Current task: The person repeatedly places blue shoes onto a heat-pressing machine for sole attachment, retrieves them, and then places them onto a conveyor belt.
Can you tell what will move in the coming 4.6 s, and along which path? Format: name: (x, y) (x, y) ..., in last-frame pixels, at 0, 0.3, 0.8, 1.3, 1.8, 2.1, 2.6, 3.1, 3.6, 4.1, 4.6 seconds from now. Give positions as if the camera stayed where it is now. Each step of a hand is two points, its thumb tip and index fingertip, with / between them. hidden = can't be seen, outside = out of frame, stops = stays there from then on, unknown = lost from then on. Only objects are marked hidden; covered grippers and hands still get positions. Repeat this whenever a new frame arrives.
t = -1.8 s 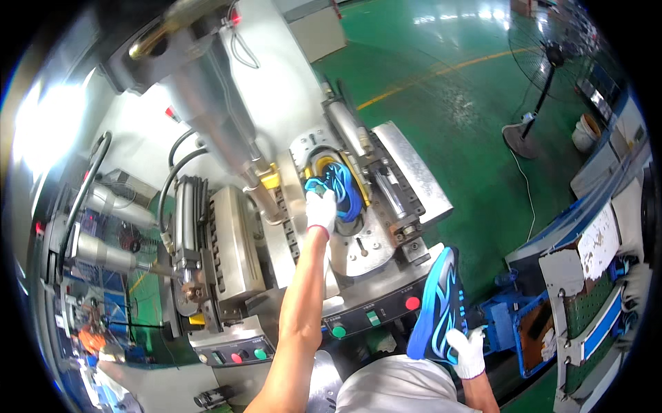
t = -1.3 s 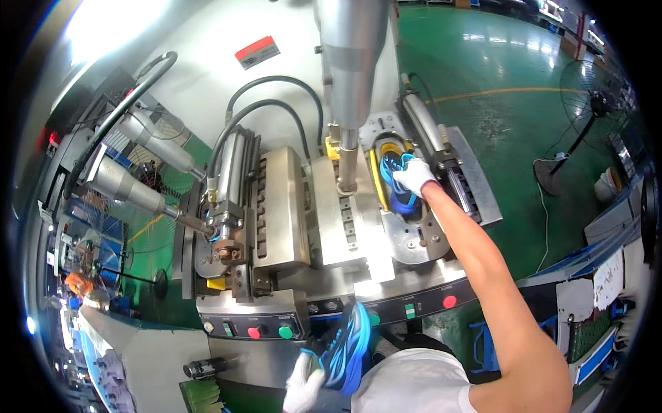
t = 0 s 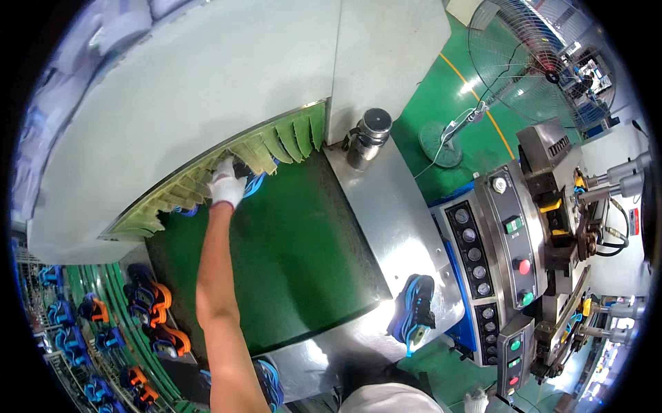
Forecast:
blue and black sneaker: (579, 189) (579, 189) (579, 189) (579, 189) (579, 189) (579, 189) (573, 205) (491, 255) (368, 329) (374, 333) (384, 354)
blue and black sneaker: (246, 178) (251, 185) (361, 335) (520, 341) (561, 330) (565, 319) (553, 324) (549, 192) (525, 191) (562, 207) (562, 207)
left hand: (244, 181)/(230, 161) (259, 183)/(241, 171) (344, 343)/(336, 317) (554, 296)/(579, 275) (557, 222)/(565, 217) (547, 208)/(553, 199) (559, 193)/(562, 178) (455, 265)/(461, 238) (364, 340)/(349, 333) (374, 334)/(362, 323) (371, 310)/(367, 320)
right hand: (469, 392)/(480, 385) (451, 409)/(461, 404) (407, 363)/(423, 330) (510, 358)/(503, 346) (547, 355)/(550, 328) (550, 345)/(552, 319) (544, 351)/(545, 333) (557, 191)/(556, 189) (529, 179)/(528, 183) (505, 275)/(523, 249) (424, 323)/(422, 307)

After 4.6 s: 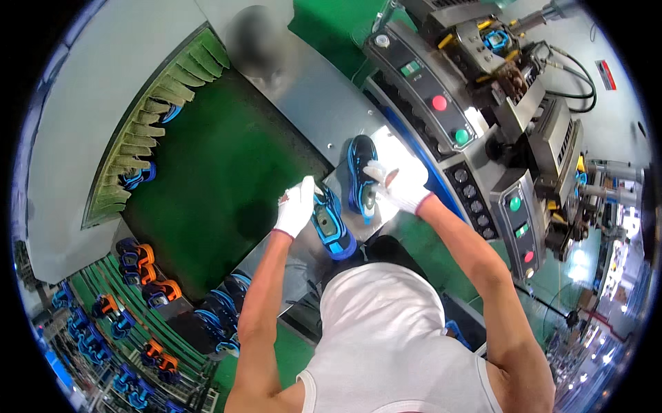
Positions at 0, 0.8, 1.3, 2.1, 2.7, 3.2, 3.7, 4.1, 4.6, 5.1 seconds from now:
blue and black sneaker: (362, 176) (365, 178) (370, 172) (458, 406) (481, 411) stops
blue and black sneaker: (331, 222) (332, 220) (332, 190) (504, 377) (512, 384) stops
blue and black sneaker: (138, 177) (138, 177) (138, 177) (138, 177) (138, 177) (138, 177) (150, 177) (164, 190) (362, 195) (538, 264)
left hand: (307, 180)/(313, 196) (322, 215)/(308, 202) (327, 208)/(306, 193) (487, 362)/(502, 351) (481, 362)/(489, 356) (188, 199)/(182, 194) (146, 183)/(128, 181) (151, 195)/(148, 192) (365, 195)/(366, 184) (564, 191)/(571, 172)
right hand: (377, 187)/(370, 171) (364, 172)/(358, 159) (368, 190)/(373, 184) (449, 397)/(442, 404) (485, 396)/(485, 402) (454, 270)/(457, 263) (443, 256)/(446, 249) (404, 219)/(410, 209) (369, 216)/(369, 199) (532, 284)/(526, 256)

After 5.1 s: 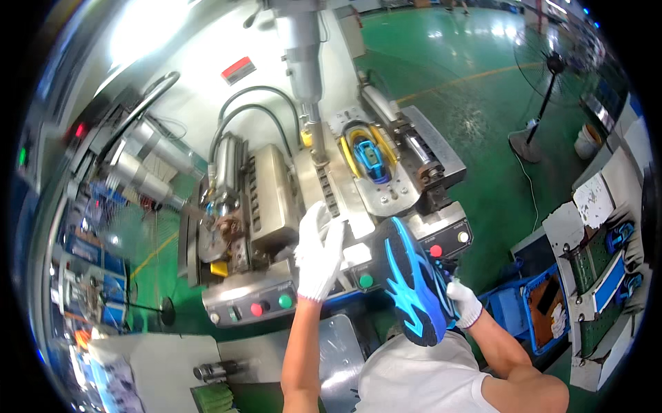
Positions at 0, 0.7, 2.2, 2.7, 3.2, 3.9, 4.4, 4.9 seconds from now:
blue and black sneaker: (370, 159) (360, 158) (315, 369) stops
blue and black sneaker: hidden hidden (208, 223) (208, 223) (208, 223) (208, 223) (226, 223) (234, 363)
blue and black sneaker: (416, 281) (450, 236) (352, 135) stops
blue and black sneaker: outside outside outside outside (303, 411) (298, 284) (312, 249) (215, 241)
left hand: (335, 226)/(317, 205) (345, 164)/(344, 166) (286, 406)/(279, 404) (250, 412)/outside outside (232, 257)/(222, 245) (225, 220)/(209, 216) (254, 370)/(237, 372)
right hand: (443, 289)/(419, 273) (461, 257)/(461, 247) (392, 269)/(368, 245) (472, 291)/(470, 274) (337, 394)/(320, 373) (333, 302)/(317, 286) (336, 274)/(331, 250) (224, 228)/(224, 227)

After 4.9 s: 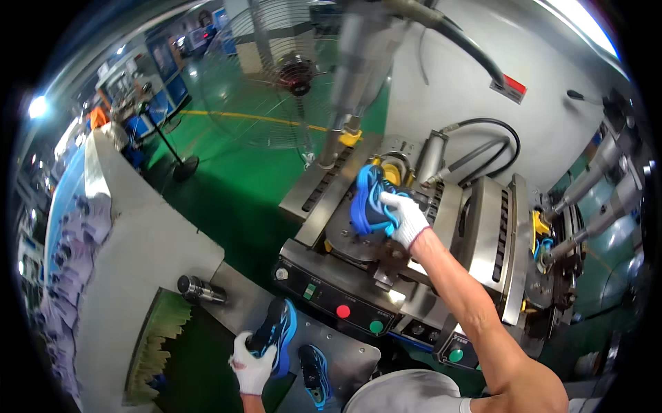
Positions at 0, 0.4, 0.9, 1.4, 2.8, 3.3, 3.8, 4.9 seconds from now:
blue and black sneaker: (273, 336) (288, 391) (293, 388) (281, 390) hidden hidden hidden hidden
blue and black sneaker: (155, 382) (155, 382) (155, 382) (155, 382) (155, 382) (155, 382) (155, 382) (299, 405)
left hand: (277, 347)/(254, 332) (306, 407)/(285, 405) (316, 397)/(302, 395) (293, 399)/(283, 397) unknown
right hand: (388, 195)/(386, 193) (377, 200)/(381, 199) (377, 285)/(382, 250) (327, 383)/(345, 371) unknown

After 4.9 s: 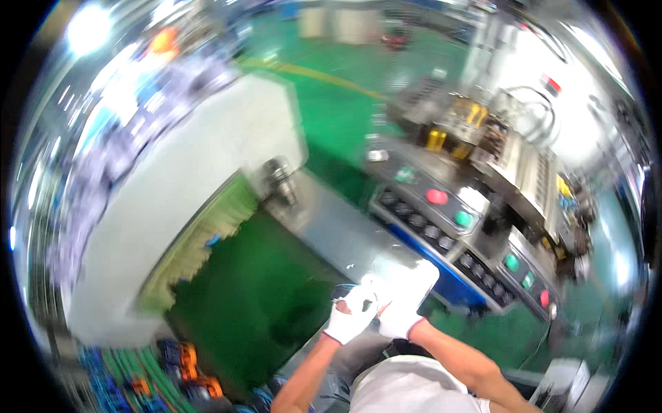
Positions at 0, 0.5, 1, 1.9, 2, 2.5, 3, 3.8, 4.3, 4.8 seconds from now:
blue and black sneaker: (564, 205) (564, 205) (537, 209) (465, 273) (410, 298) (372, 276) (380, 283) stops
blue and black sneaker: (367, 301) (531, 308) (542, 322) (540, 212) (532, 210) (559, 203) stops
blue and black sneaker: (213, 241) (213, 241) (213, 241) (213, 241) (213, 241) (213, 241) (215, 244) (289, 305) (445, 251) (512, 227)
left hand: (368, 302)/(364, 301) (552, 235)/(556, 213) (538, 214)/(531, 205) (445, 294)/(433, 271) (395, 317)/(376, 299) (388, 291)/(363, 285) (222, 245)/(214, 235) (292, 311)/(276, 299) (442, 229)/(448, 201) (443, 139)/(449, 131)
right hand: (383, 321)/(385, 306) (533, 324)/(532, 310) (543, 339)/(541, 349) (534, 208)/(535, 212) (527, 204)/(527, 209) (506, 239)/(518, 225) (495, 328)/(511, 309) (394, 321)/(396, 297) (449, 271)/(442, 253) (525, 253)/(509, 227)

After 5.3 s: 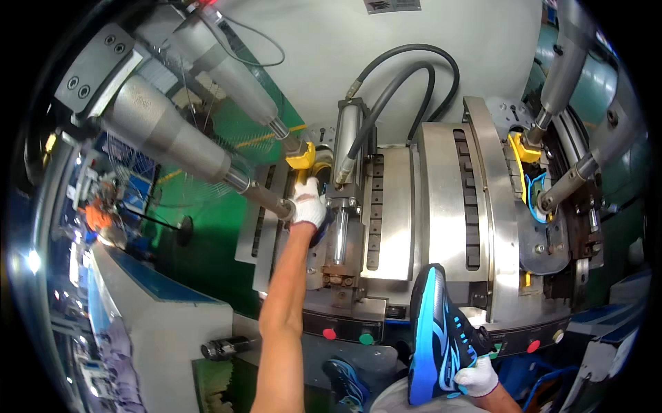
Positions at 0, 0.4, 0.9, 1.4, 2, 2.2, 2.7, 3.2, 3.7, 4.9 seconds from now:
blue and black sneaker: (346, 383) (346, 383) (346, 383) (346, 383) (346, 383) (343, 374) outside hidden hidden hidden
blue and black sneaker: (316, 201) (265, 264) (293, 403) (317, 410) (327, 401) (320, 401) (456, 404) hidden hidden hidden
blue and black sneaker: (441, 335) (386, 307) (342, 194) (317, 207) (296, 232) (296, 232) hidden hidden hidden hidden
left hand: (322, 197)/(312, 180) (270, 266)/(248, 247) (307, 411)/(291, 407) (343, 411)/outside (353, 407)/(333, 404) (336, 409)/(321, 402) outside/(430, 403) unknown
right hand: (452, 380)/(449, 325) (417, 325)/(417, 298) (334, 186)/(339, 181) (302, 195)/(306, 193) (363, 368)/(368, 343) (354, 386)/(371, 375) outside unknown

